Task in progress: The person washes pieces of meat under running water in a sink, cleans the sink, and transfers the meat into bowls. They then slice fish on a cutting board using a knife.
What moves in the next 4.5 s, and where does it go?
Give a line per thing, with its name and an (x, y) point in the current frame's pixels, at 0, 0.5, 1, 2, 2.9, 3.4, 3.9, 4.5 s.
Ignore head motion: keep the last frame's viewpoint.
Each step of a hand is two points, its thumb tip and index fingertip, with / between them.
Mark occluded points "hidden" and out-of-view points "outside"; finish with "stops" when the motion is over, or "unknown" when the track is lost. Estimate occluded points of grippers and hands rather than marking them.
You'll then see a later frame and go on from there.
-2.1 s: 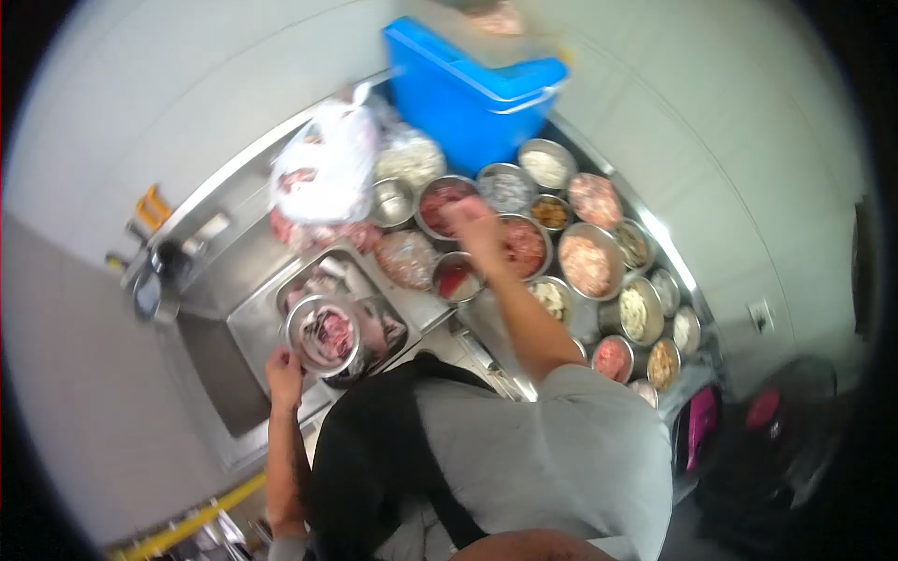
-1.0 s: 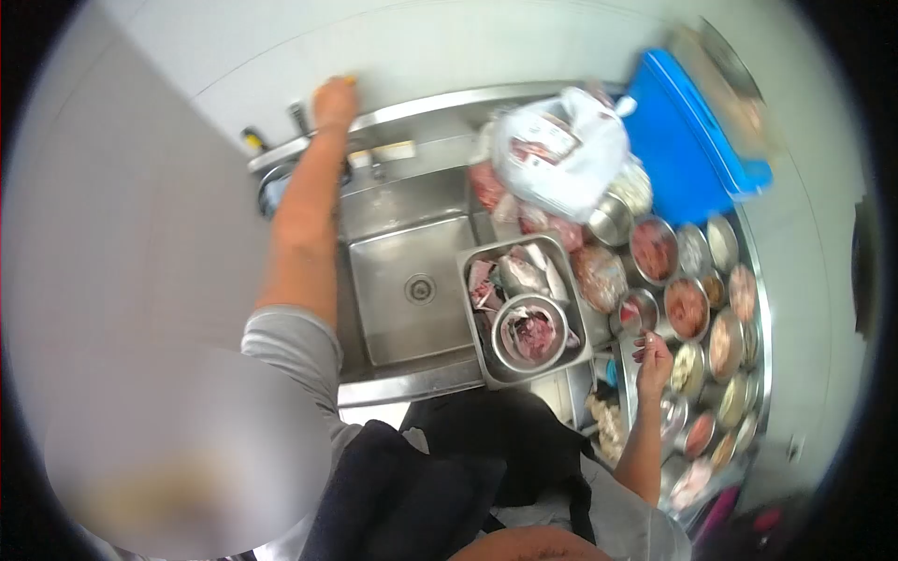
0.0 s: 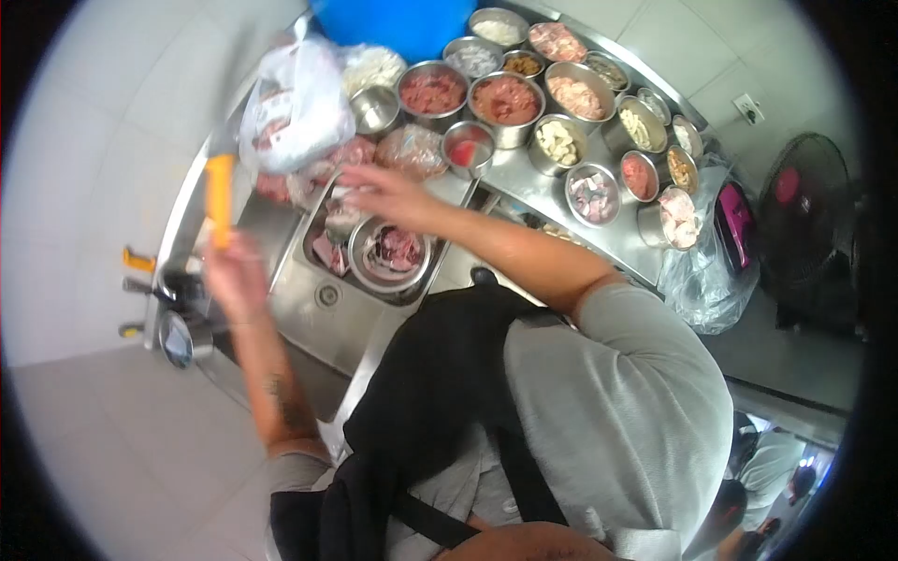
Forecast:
long knife with yellow handle: (222, 143) (495, 89) (495, 88) (495, 88) (495, 88) (548, 92) (596, 50) (581, 76)
yellowed white cutting board: outside outside outside outside outside (429, 117) (489, 114) (511, 108)
left hand: (206, 237)/(216, 234) (455, 141)/(447, 135) (484, 122)/(473, 114) (456, 111)/(447, 106) (539, 77)/(534, 73) (412, 195)/(405, 166) (466, 162)/(473, 152) (372, 220)/(369, 221)
right hand: (354, 194)/(346, 172) (529, 117)/(533, 90) outside outside unknown

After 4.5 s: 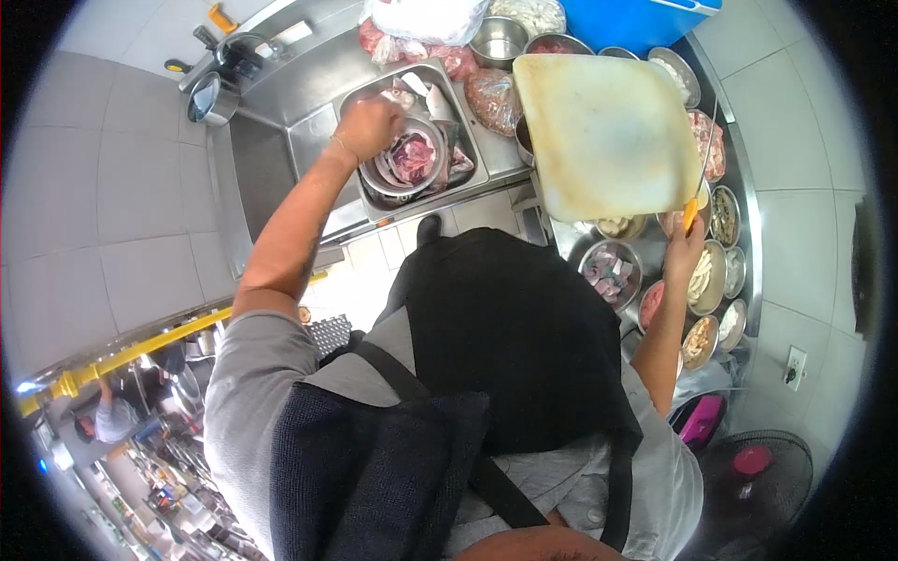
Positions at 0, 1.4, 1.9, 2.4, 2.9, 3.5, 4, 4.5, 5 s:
long knife with yellow handle: (700, 180) (649, 217) (671, 200) (627, 205) (640, 210) (626, 206) (620, 201) (683, 184) (649, 191)
left hand: (402, 117)/(401, 117) (588, 145)/(578, 123) (602, 158)/(590, 139) (595, 147)/(586, 145) (597, 138)/(593, 143) (602, 145)/(592, 144) (600, 146)/(592, 144) (602, 143)/(594, 143) (606, 144)/(602, 144)
right hand: (681, 215)/(685, 208) (638, 274)/(659, 247) (640, 267)/(672, 227) (626, 264)/(640, 213) (629, 270)/(650, 228) (627, 271)/(642, 219) (618, 273)/(633, 221) (655, 238)/(688, 200) (636, 240)/(661, 202)

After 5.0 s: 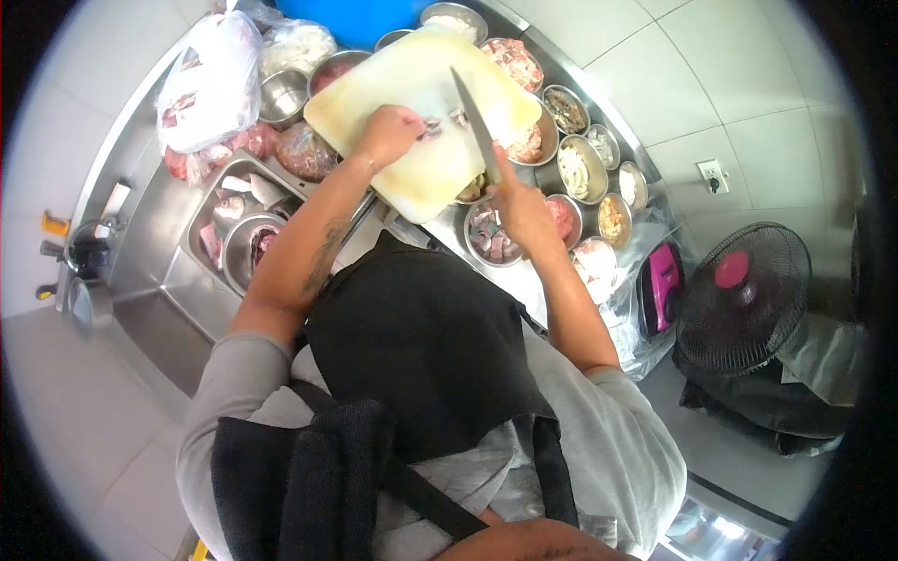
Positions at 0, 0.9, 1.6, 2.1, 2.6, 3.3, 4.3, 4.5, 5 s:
long knife with yellow handle: (483, 140) (459, 151) (479, 121) (458, 160) (542, 175) (519, 160) (516, 155) (498, 142) (492, 146)
left hand: (420, 130)/(417, 132) (413, 127)/(409, 126) (406, 135)/(395, 123) (401, 112)/(393, 109) (457, 137)/(461, 129) (265, 232)/(261, 221) (255, 237)/(256, 232) (246, 243)/(242, 231) (251, 230)/(247, 211)
right hand: (496, 193)/(496, 147) (489, 194)/(479, 147) (489, 195)/(496, 143) (491, 211)/(475, 164) (539, 211)/(559, 165) (517, 195)/(535, 154) (514, 190)/(529, 151) (500, 178)/(514, 137) (495, 179)/(508, 138)

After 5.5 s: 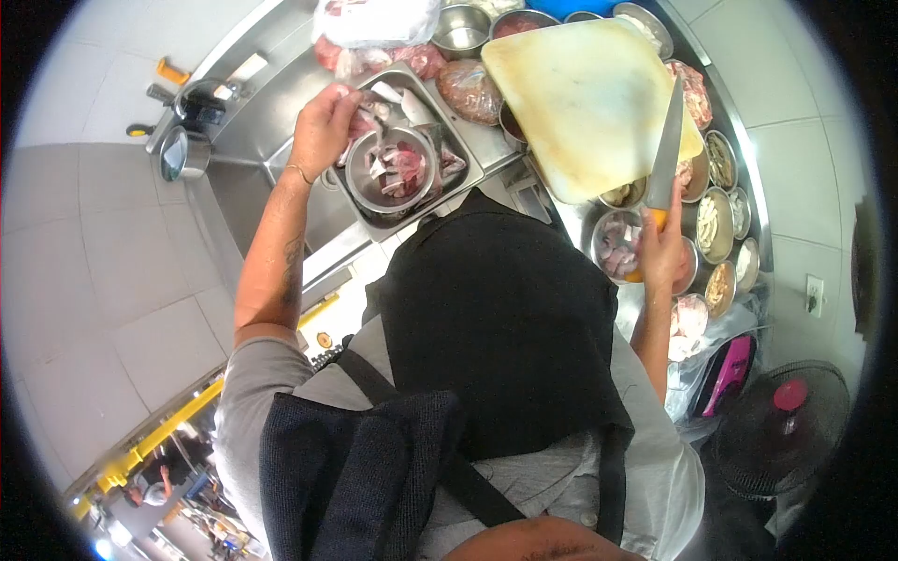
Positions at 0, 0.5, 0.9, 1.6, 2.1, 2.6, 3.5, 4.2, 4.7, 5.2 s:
long knife with yellow handle: (661, 180) (690, 190) (665, 153) (656, 151) (605, 151) (647, 151) (684, 193) (701, 237) (680, 168) (697, 233)
pale strip of fish with black patch: (370, 115) (630, 91) (589, 95) (576, 98) (579, 101) (590, 93) (613, 94) (605, 89) hidden hidden
left hand: (360, 96)/(365, 102) (587, 62)/(590, 70) (554, 92)/(554, 97) (549, 96)/(550, 102) (550, 95)/(551, 99) (576, 100)/(574, 95) (601, 99)/(597, 88) (600, 93)/(593, 89) (481, 129)/(485, 103) (624, 86)/(618, 81)
right hand: (646, 213)/(675, 184) (670, 225)/(702, 195) (663, 205)/(677, 162) (654, 195)/(667, 151) (628, 206)/(628, 155) (648, 206)/(662, 158) (666, 240)/(696, 195) (684, 267)/(717, 241) (668, 205)/(690, 174) (678, 260)/(710, 232)

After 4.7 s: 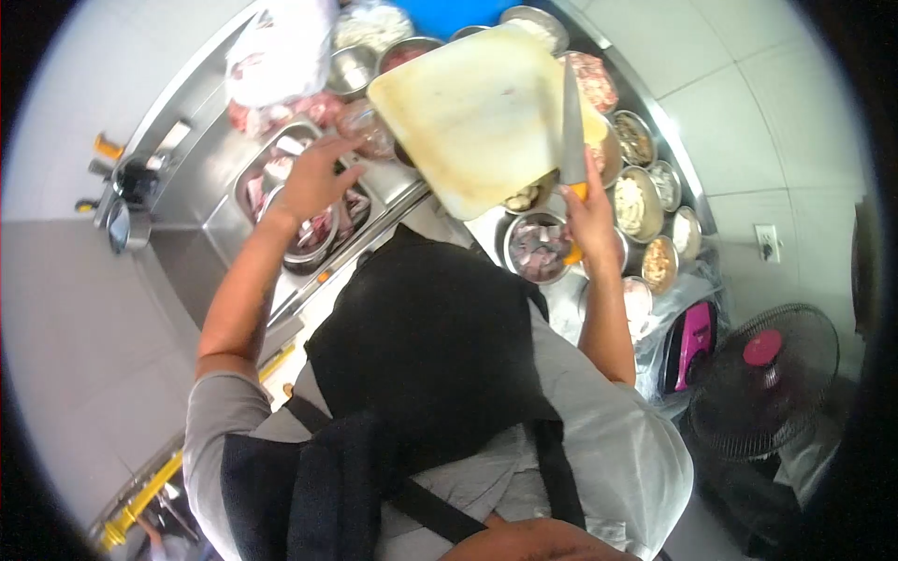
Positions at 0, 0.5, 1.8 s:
long knife with yellow handle: (574, 157) (609, 217) (253, 149)
left hand: (361, 169)/(362, 143) (510, 91)/(505, 87) (191, 186)/(191, 180)
right hand: (566, 197)/(588, 160) (593, 249)/(623, 213) (267, 170)/(263, 133)

